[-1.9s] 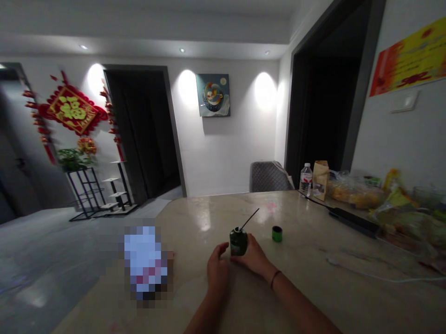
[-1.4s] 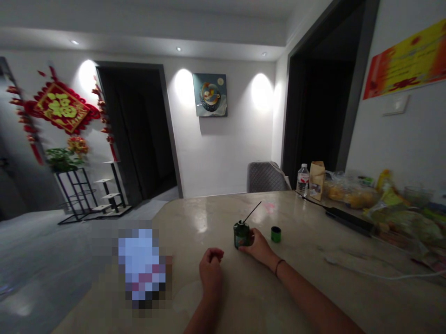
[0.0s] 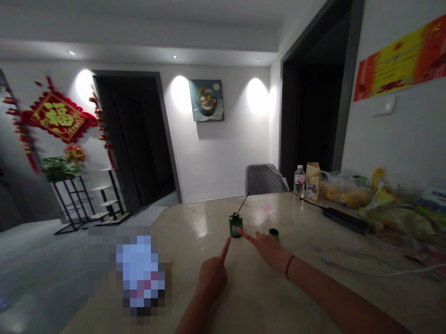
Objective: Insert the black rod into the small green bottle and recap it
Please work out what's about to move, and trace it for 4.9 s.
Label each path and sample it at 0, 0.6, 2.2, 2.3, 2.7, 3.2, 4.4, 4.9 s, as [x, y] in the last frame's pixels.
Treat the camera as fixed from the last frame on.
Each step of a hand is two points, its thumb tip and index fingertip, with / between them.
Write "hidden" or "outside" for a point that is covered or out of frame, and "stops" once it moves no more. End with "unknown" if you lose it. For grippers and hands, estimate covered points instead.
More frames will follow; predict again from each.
thin black rod: [242, 204] [242, 204] hidden [235, 198] [232, 198] [237, 198] hidden [246, 200]
left hand: [219, 267]/[225, 241] [226, 258]/[223, 274] stops
right hand: [261, 242]/[242, 233] [239, 214]/[239, 211] unknown

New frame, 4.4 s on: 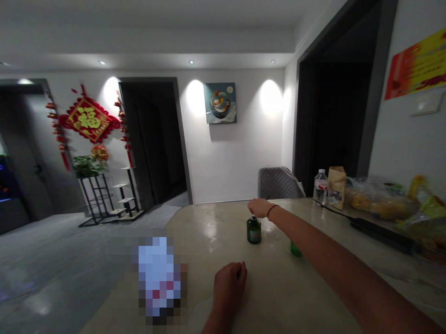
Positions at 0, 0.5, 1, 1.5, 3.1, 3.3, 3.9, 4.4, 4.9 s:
green bottle cap: [295, 249] [295, 249] [295, 249] [295, 249] [295, 249] [295, 249] [281, 219] [253, 207] [254, 218]
thin black rod: hidden [266, 203] [271, 203] [265, 198] hidden [271, 252] [274, 254] stops
short white wick stick: hidden hidden [253, 214] [268, 208] hidden [283, 255] stops
right hand: [255, 214]/[253, 214] [254, 218]/[252, 215] [254, 217]/[255, 211] [272, 197]/[274, 198] unknown

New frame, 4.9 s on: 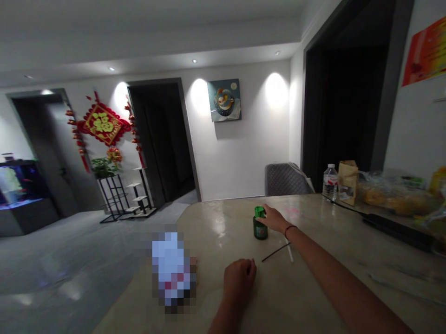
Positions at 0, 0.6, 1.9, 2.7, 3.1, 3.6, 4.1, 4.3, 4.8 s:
small dark green bottle: [260, 227] [261, 239] hidden [266, 251] [267, 250] [269, 253] [270, 252] [266, 249] [262, 243]
green bottle cap: [259, 213] [261, 222] hidden [265, 233] [266, 233] [268, 233] [266, 235] [264, 231] [259, 225]
right hand: [257, 220]/[260, 211] [259, 231]/[263, 225] [284, 221]/[284, 212] [272, 223]/[275, 211] [269, 229]/[268, 214] [264, 241]/[263, 229] [268, 255]/[263, 234] [264, 250]/[260, 232] [285, 239]/[288, 238]

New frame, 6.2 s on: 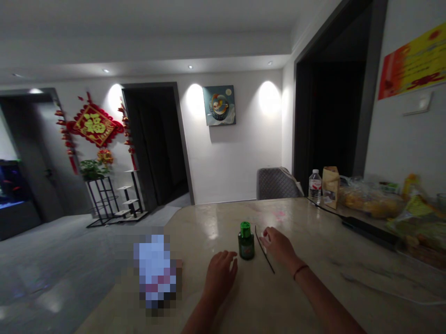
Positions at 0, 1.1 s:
left hand: [235, 262]/[238, 261] [231, 246]/[230, 269]
right hand: [264, 236]/[264, 235] [272, 229]/[276, 250]

